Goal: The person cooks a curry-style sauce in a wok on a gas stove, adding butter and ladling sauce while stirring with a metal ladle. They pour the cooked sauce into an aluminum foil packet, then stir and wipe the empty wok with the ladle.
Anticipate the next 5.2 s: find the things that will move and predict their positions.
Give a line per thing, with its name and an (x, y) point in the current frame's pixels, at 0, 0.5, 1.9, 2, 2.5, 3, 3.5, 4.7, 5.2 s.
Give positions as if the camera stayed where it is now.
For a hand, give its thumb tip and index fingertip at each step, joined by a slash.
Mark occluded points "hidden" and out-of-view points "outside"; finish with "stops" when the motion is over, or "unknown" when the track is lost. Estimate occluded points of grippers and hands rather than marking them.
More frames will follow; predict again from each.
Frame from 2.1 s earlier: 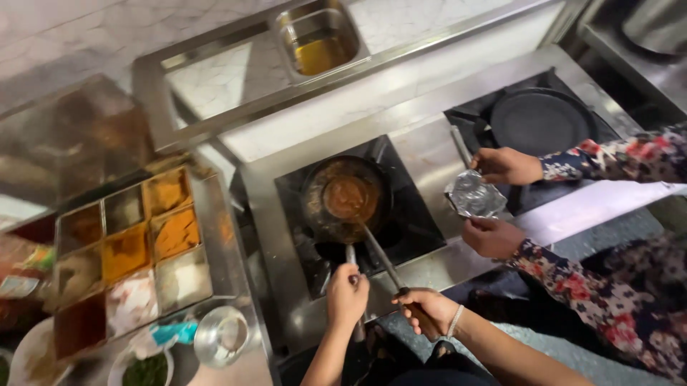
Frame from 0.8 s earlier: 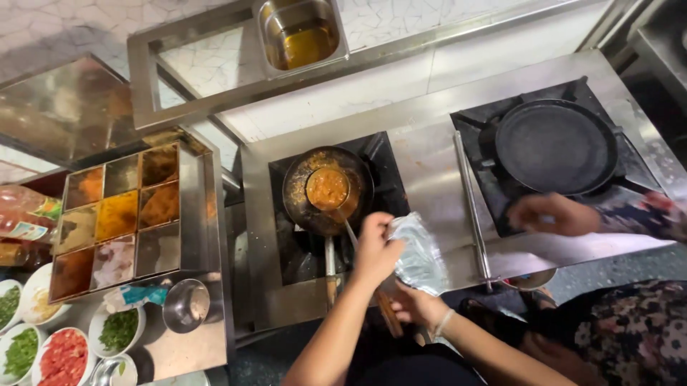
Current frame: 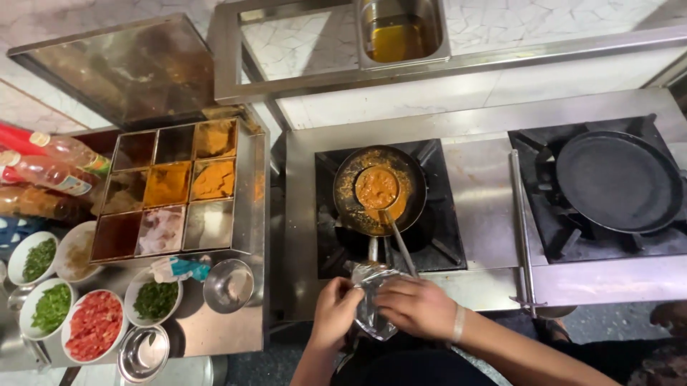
long-handled metal ladle: (377, 187) (372, 185) (394, 162) (394, 160) (385, 171) (374, 169) (387, 167) (399, 178) (371, 194)
aluminum foil packet: (376, 300) (338, 294) (336, 298) (337, 295) (338, 301) (336, 310) (316, 295) (387, 355) (379, 355)
left hand: (359, 289)/(357, 287) (313, 288)/(313, 290) (313, 290)/(312, 292) (312, 290)/(312, 293) (311, 295)/(311, 296) (307, 305)/(307, 304) (296, 294)/(294, 294) (379, 321)/(376, 311) (374, 311)/(379, 313)
right hand: (389, 316)/(380, 299) (428, 307)/(428, 306) (450, 289)/(452, 286) (452, 290)/(456, 285) (451, 296)/(458, 289) (435, 299)/(441, 293) (430, 303)/(440, 297) (455, 308)/(462, 302) (426, 309)/(425, 307)

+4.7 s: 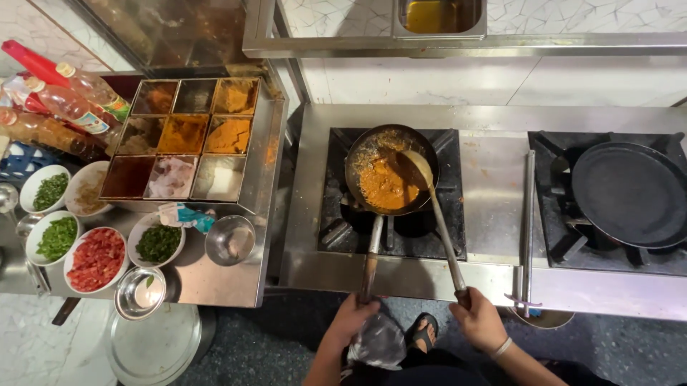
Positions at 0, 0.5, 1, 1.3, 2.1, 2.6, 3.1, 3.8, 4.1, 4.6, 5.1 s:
long-handled metal ladle: (416, 168) (386, 179) (376, 179) (379, 176) (386, 146) (395, 142) (387, 173) (389, 175) (403, 154) (373, 183) (379, 177)
aluminum foil packet: (377, 339) (370, 337) (364, 339) (362, 339) (360, 332) (361, 331) (360, 335) (366, 335) (378, 334) (378, 335) (377, 342)
left hand: (374, 305)/(372, 296) (371, 295)/(376, 297) (372, 297)/(376, 300) (369, 296)/(374, 298) (363, 290)/(366, 296) (362, 289)/(367, 296) (360, 290)/(365, 298) (364, 290)/(369, 297) (377, 302)/(381, 301) (387, 308)/(384, 315) (391, 307)/(384, 307)
right hand: (453, 304)/(461, 299) (425, 298)/(424, 297) (408, 300)/(409, 296) (415, 292)/(413, 289) (434, 298)/(441, 288) (446, 282)/(451, 276) (413, 288)/(413, 290) (454, 300)/(463, 300) (463, 268)/(473, 266) (420, 281)/(414, 294) (420, 274)/(416, 287)

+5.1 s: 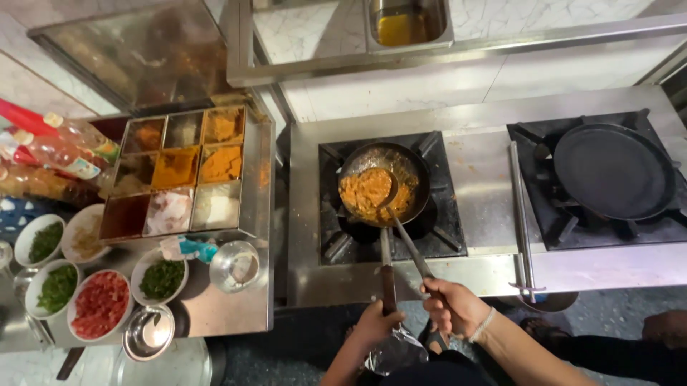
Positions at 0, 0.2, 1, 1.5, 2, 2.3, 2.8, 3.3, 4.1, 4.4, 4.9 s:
long-handled metal ladle: (375, 188) (375, 185) (390, 188) (400, 167) (383, 185) (383, 165) (406, 154) (566, 139) (388, 159) (393, 195) (397, 181)
aluminum foil packet: (395, 352) (395, 349) (336, 343) (329, 197) (342, 184) (374, 168) (372, 183) (489, 188) stops
left hand: (404, 314)/(397, 316) (403, 312)/(394, 315) (337, 325)/(332, 319) (318, 196)/(309, 196) (371, 158)/(365, 160) (353, 158)/(352, 165) (365, 144)/(363, 148) (478, 162)/(473, 164) (398, 290)/(383, 280) (373, 290)/(375, 284) (380, 289)/(375, 285)
right hand: (427, 277)/(426, 290) (427, 279)/(425, 291) (450, 300)/(445, 297) (489, 327)/(474, 317) (466, 341)/(458, 335) (468, 322)/(470, 295) (481, 337)/(465, 317) (594, 375)/(575, 347) (447, 279)/(457, 260) (489, 297)/(492, 288) (463, 298)/(475, 287)

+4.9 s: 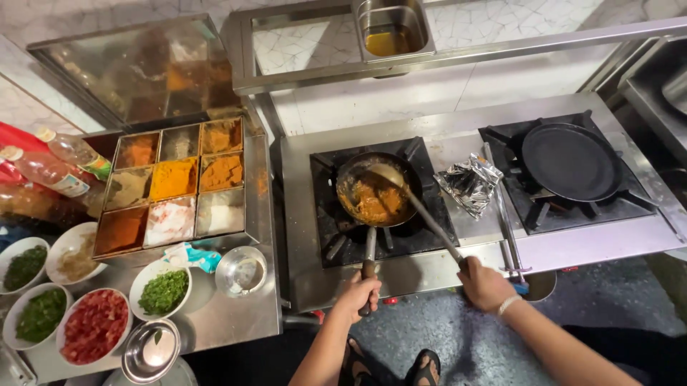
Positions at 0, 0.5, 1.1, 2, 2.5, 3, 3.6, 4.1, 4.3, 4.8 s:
small black frying pan with wooden handle: (379, 190) (387, 197) (369, 195) (381, 193) (371, 186) (386, 176) stops
long-handled metal ladle: (383, 177) (380, 201) (376, 206) (366, 189) (389, 167) (474, 118) (494, 166) (471, 173) (468, 178) (502, 163)
aluminum foil packet: (469, 184) (469, 184) (469, 184) (469, 184) (469, 184) (469, 184) (466, 199) (465, 192) (465, 191) (466, 186)
left hand: (379, 281)/(374, 279) (392, 294)/(389, 293) (376, 296)/(372, 296) (376, 288)/(371, 284) (363, 283)/(358, 276) (437, 203)/(438, 206) (457, 161)/(454, 164) (447, 165)/(448, 164) (447, 167)/(448, 165) (454, 167)/(447, 165)
right hand: (457, 277)/(466, 267) (454, 311)/(447, 315) (462, 308)/(462, 310) (427, 304)/(421, 307) (443, 297)/(435, 288) (555, 270)/(538, 259) (548, 303)/(547, 293) (542, 318)/(551, 295) (545, 321)/(552, 300) (548, 300)/(535, 289)

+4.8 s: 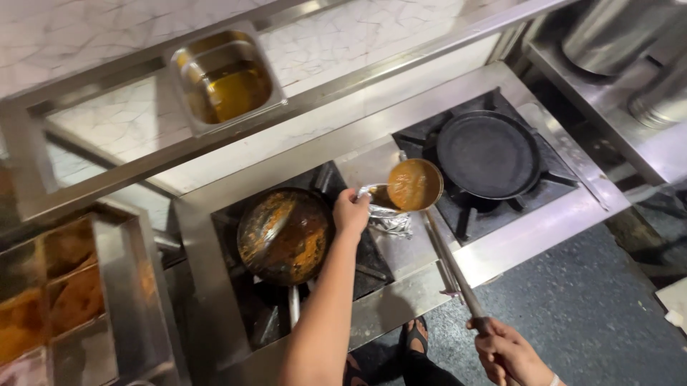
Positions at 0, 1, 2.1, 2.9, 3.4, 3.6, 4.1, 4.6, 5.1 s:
small black frying pan with wooden handle: (286, 236) (282, 242) (282, 232) (297, 252) (291, 260) (293, 246) (283, 245) stops
long-handled metal ladle: (414, 184) (266, 228) (281, 248) (292, 266) (309, 260) (284, 280) (388, 172) (386, 178) (373, 176)
left hand: (366, 196)/(360, 194) (286, 365)/(289, 355) (299, 346)/(298, 342) (311, 385)/(305, 383) outside (312, 383)/(305, 382) (303, 362)/(300, 357) (304, 362)/(300, 356) (316, 352)/(310, 350)
right hand: (482, 342)/(469, 326) (400, 281)/(401, 272) (378, 334)/(382, 326) (396, 381)/(401, 385) (415, 354)/(419, 359) outside (452, 315)/(453, 320) (465, 316)/(478, 301) (437, 337)/(437, 331)

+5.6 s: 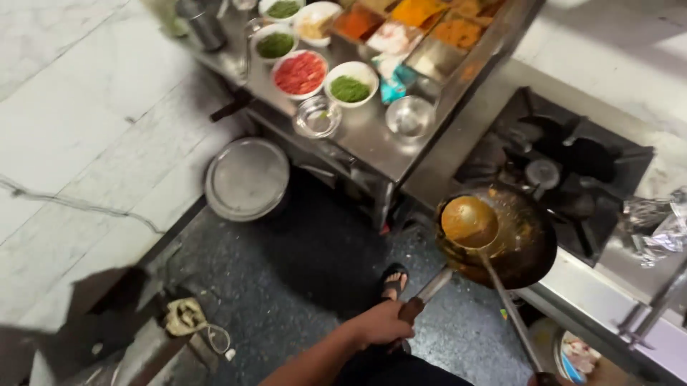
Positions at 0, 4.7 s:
left hand: (413, 334)/(406, 336) (421, 265)/(429, 258)
right hand: (535, 374)/(514, 369) (533, 263)/(520, 259)

